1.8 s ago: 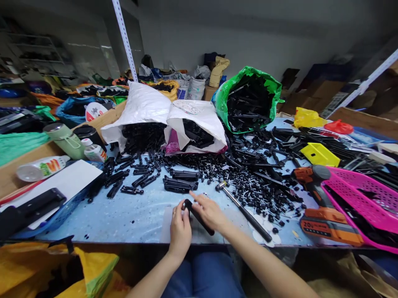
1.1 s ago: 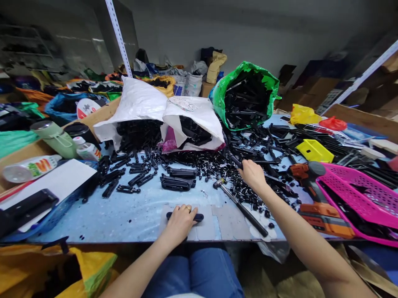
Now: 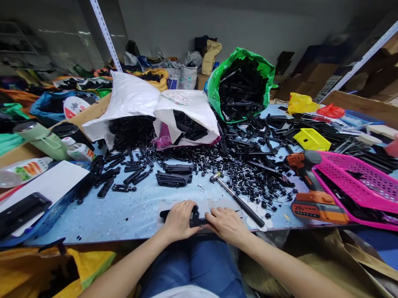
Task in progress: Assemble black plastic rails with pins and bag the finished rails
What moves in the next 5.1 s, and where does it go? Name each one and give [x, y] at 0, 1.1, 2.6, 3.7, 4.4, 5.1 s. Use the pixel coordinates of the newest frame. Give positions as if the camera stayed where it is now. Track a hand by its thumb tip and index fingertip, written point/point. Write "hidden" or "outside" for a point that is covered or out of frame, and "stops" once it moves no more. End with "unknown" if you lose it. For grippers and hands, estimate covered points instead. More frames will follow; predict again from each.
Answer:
black plastic channel rail: [179, 213] [192, 206] [193, 209] [190, 212] [191, 225] [205, 242]
long black plastic arm: [210, 220] [222, 217] [221, 218] [224, 218] [219, 228] hidden
left hand: [202, 226]/[197, 208] [184, 187]/[185, 190] [188, 213]/[190, 202] [185, 221]/[184, 225] [199, 217]/[189, 218] [192, 268]/[201, 221]
right hand: [205, 223]/[209, 219] [222, 173]/[220, 173] [211, 221]/[206, 205] [177, 216]/[173, 205] [218, 232]/[226, 222] [187, 204]/[181, 198]

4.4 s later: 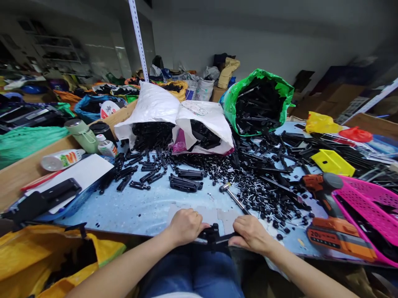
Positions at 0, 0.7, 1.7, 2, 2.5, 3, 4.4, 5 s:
black plastic channel rail: [200, 230] [218, 245] [183, 192] stops
black plastic channel rail: hidden hidden [206, 159] [209, 206] [213, 217] [217, 215] [213, 213] [208, 211]
short black plastic arm: hidden hidden [137, 179] [169, 188] [195, 208] [203, 207] [204, 203] [196, 200]
left hand: [208, 223]/[198, 223] [204, 268]/[213, 226] [145, 179]/[146, 176] [175, 188]/[172, 182] [196, 208]/[199, 199] [203, 211]/[208, 199] [204, 206]/[210, 194] [192, 205]/[197, 196]
right hand: [227, 241]/[235, 234] [198, 209]/[192, 202] [206, 154]/[203, 151] [203, 203]/[198, 200] [206, 205]/[201, 194] [209, 210]/[206, 192] [206, 216]/[206, 192] [202, 207]/[198, 190]

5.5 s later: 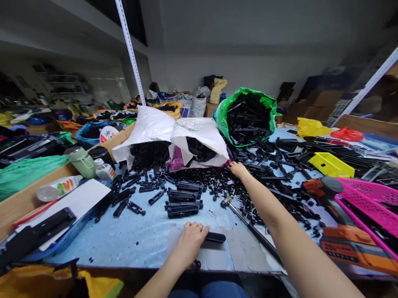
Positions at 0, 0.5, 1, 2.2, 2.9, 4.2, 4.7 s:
black plastic channel rail: [206, 237] [193, 237] [192, 238] [197, 237] [197, 238] [202, 237] [199, 239]
short black plastic arm: [193, 258] hidden hidden [184, 256] [184, 257] [191, 259] hidden
long black plastic arm: [231, 162] [225, 253] [222, 247] [225, 246] [225, 246] [225, 246] [232, 244]
left hand: [198, 233]/[209, 227] [207, 240]/[211, 233] [216, 258]/[211, 234] [187, 208]/[188, 211] [180, 230]/[179, 234] [200, 252]/[205, 238] [204, 248]/[205, 235]
right hand: [232, 169]/[228, 171] [231, 254]/[228, 245] [221, 251]/[225, 247] [224, 194]/[222, 192] [218, 236]/[216, 237] [220, 252]/[212, 232] [183, 259]/[189, 259]

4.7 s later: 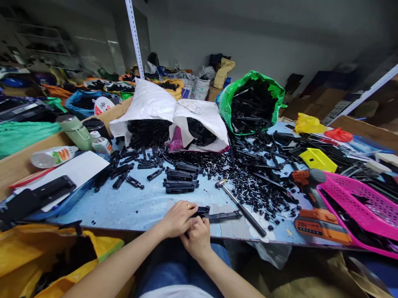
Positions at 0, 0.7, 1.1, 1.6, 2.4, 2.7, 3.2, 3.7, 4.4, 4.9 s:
black plastic channel rail: [194, 211] [194, 205] [196, 215] [196, 214] [209, 267] [214, 264] [182, 195] [179, 197] stops
long black plastic arm: [223, 217] [219, 208] [222, 217] [230, 219] [248, 268] hidden hidden hidden hidden hidden
black plastic channel rail: hidden hidden hidden hidden hidden hidden [199, 142] [210, 165] [206, 209] [199, 203]
short black plastic arm: [155, 174] [155, 174] [155, 174] [155, 174] [155, 174] [155, 174] [155, 174] [159, 174] [192, 201] [192, 200]
left hand: [198, 218]/[199, 209] [197, 202]/[196, 206] [200, 204]/[194, 209] [203, 201]/[193, 207] [200, 266]/[209, 268] [206, 270]/[218, 254] [185, 198]/[186, 188] [163, 177]/[163, 172] [193, 204]/[196, 194] [191, 206]/[195, 193]
right hand: [179, 226]/[184, 226] [212, 214]/[220, 207] [217, 225]/[224, 218] [209, 219]/[212, 208] [265, 281]/[247, 275] [206, 238]/[192, 229] [197, 144]/[199, 142] [216, 172]/[216, 169] [200, 200]/[195, 188] [193, 210]/[191, 190]

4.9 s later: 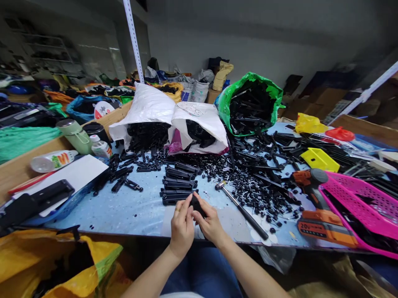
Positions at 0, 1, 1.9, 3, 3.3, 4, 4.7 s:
black plastic channel rail: [198, 207] [186, 218] [197, 217] [198, 218] [197, 218] [194, 222] [219, 270]
short black plastic arm: [190, 204] hidden [189, 227] [190, 228] [189, 229] hidden hidden
long black plastic arm: hidden [211, 233] [221, 228] [222, 229] [222, 229] [222, 228] hidden
left hand: [189, 210]/[193, 197] [196, 221]/[203, 214] [208, 186]/[210, 185] [177, 210]/[183, 215] [183, 213]/[185, 208] [209, 231]/[207, 216] [202, 288]/[218, 245]
right hand: [191, 214]/[189, 194] [213, 238]/[216, 232] [220, 233]/[223, 229] [217, 216]/[215, 217] [215, 217]/[213, 222] [216, 233]/[214, 219] [194, 228]/[189, 219]

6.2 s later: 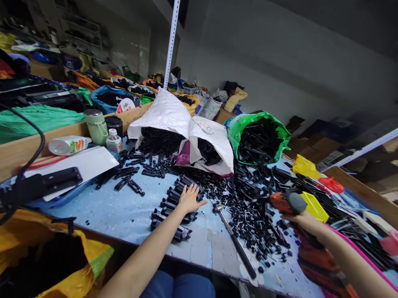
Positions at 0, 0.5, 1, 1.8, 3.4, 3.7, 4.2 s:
orange cordless drill: hidden [215, 171] hidden hidden [235, 189] [238, 186] [236, 190]
left hand: [208, 201]/[200, 188] [210, 206]/[202, 192] [211, 208]/[203, 193] [201, 228]/[193, 206] [186, 242]/[187, 214] unknown

